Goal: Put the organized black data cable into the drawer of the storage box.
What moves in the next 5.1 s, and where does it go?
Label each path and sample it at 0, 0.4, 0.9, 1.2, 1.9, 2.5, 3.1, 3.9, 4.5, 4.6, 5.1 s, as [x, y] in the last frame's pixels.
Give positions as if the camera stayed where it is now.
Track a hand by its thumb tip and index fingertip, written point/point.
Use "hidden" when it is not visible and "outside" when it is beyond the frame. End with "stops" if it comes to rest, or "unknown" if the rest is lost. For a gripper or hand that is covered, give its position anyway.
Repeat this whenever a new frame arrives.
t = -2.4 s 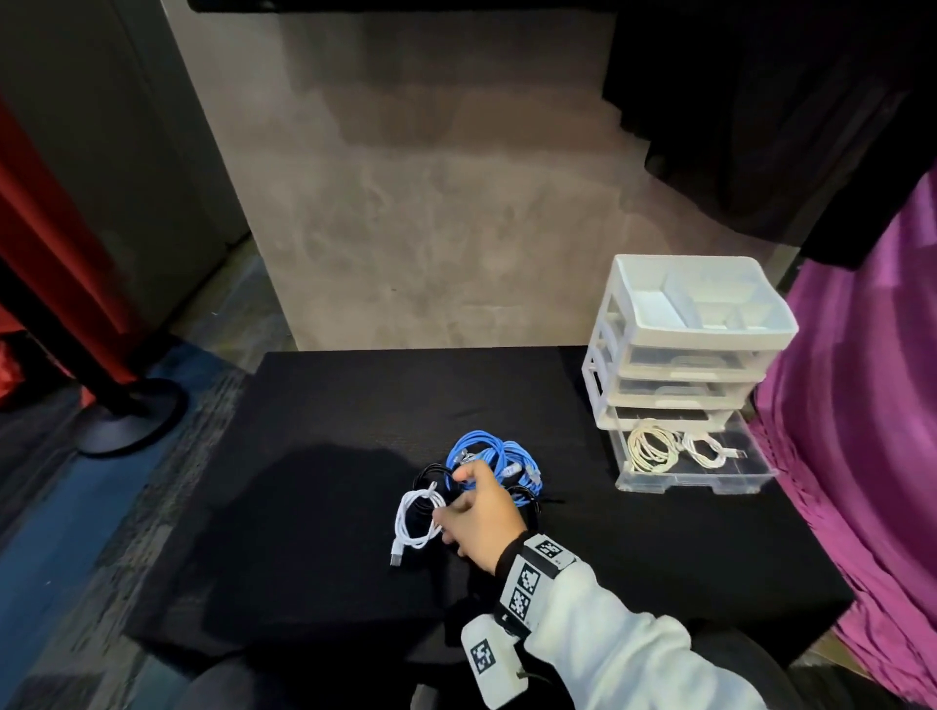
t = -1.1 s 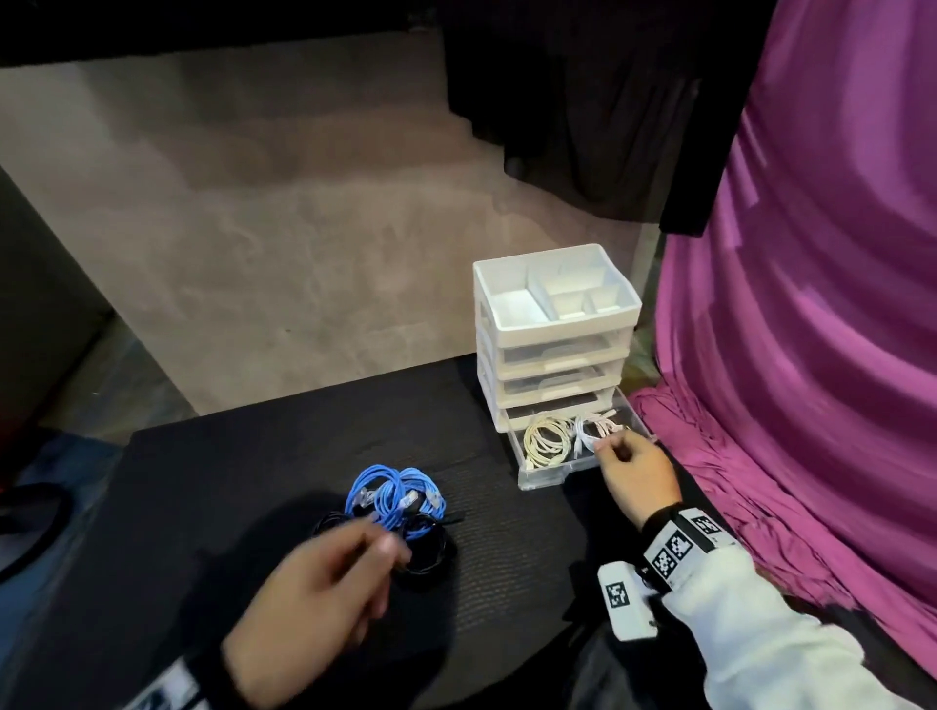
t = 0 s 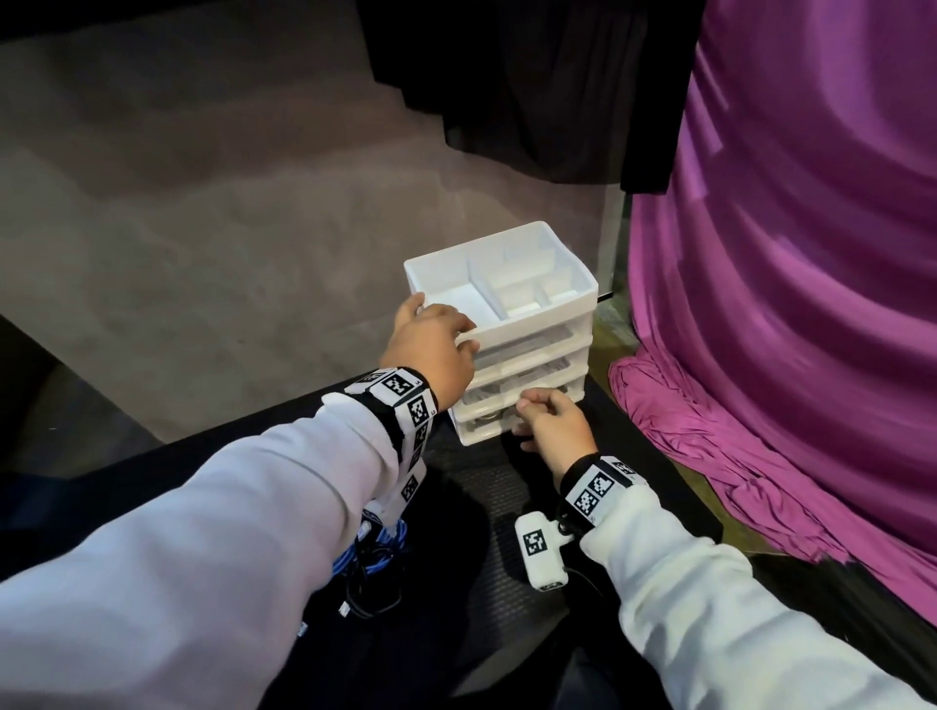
black coiled data cable: [375, 589] [375, 589] [375, 589] [375, 589] [468, 481] [532, 407] stops
black coiled USB cable: [281, 588] [281, 588] [281, 588] [281, 588] [281, 588] [281, 588] hidden hidden [547, 414] stops
clear plastic middle drawer: [521, 391] [535, 402] [545, 427] [545, 427] [545, 427] [545, 427] [545, 427] [545, 427] [545, 427] [545, 427] [539, 407]
left hand: [471, 337]/[468, 324] [470, 336]/[469, 322] [402, 382]/[406, 353] unknown
right hand: [521, 404]/[520, 401] [535, 420]/[534, 421] [533, 481]/[528, 475] unknown

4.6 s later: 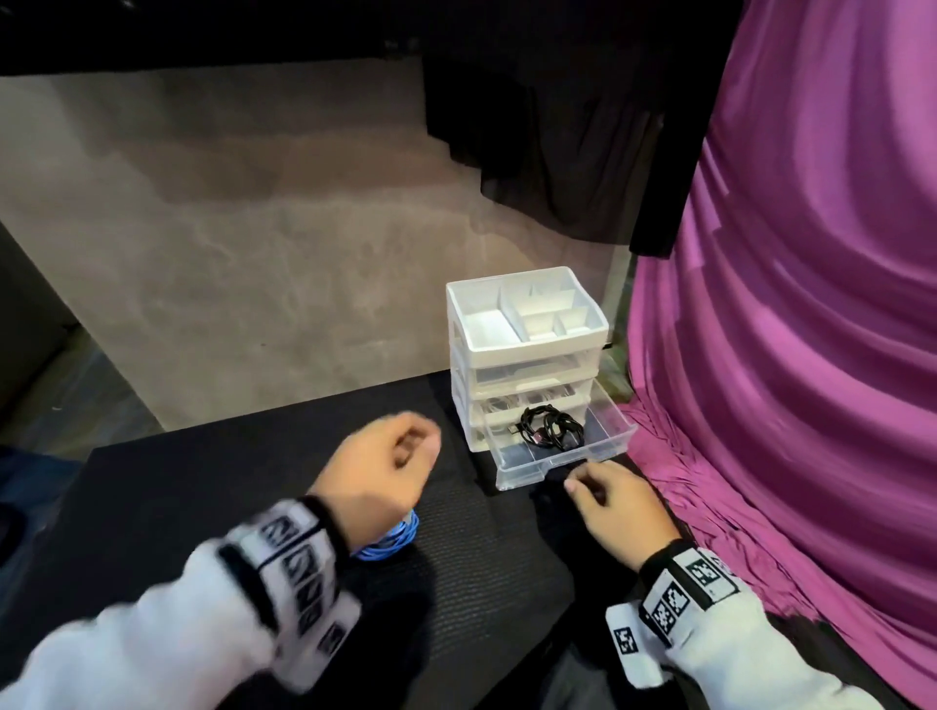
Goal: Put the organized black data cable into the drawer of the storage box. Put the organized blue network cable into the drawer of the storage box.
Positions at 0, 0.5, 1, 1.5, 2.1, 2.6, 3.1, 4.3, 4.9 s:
clear plastic middle drawer: [558, 439] [549, 421] [518, 409] stops
clear plastic top drawer: [534, 370] [534, 370] [539, 368] [542, 397] stops

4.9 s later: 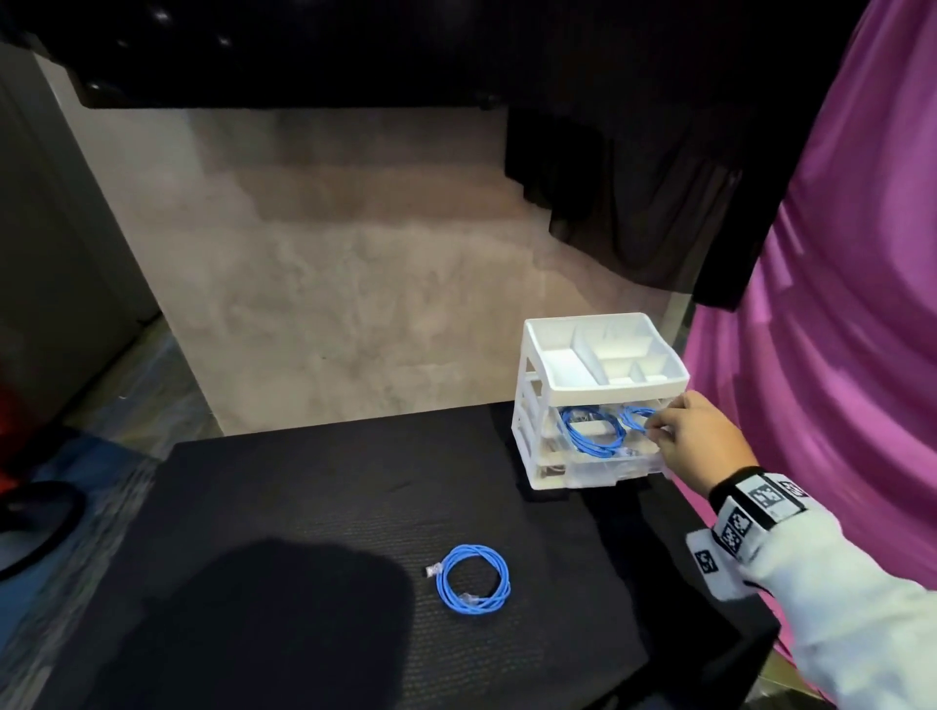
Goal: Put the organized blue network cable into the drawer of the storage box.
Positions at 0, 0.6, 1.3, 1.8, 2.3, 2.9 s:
blue coiled network cable: [473, 580] hidden hidden hidden [655, 419] [655, 419]
clear plastic top drawer: [616, 444] [616, 444] [616, 444] [616, 444] [618, 431] [620, 417]

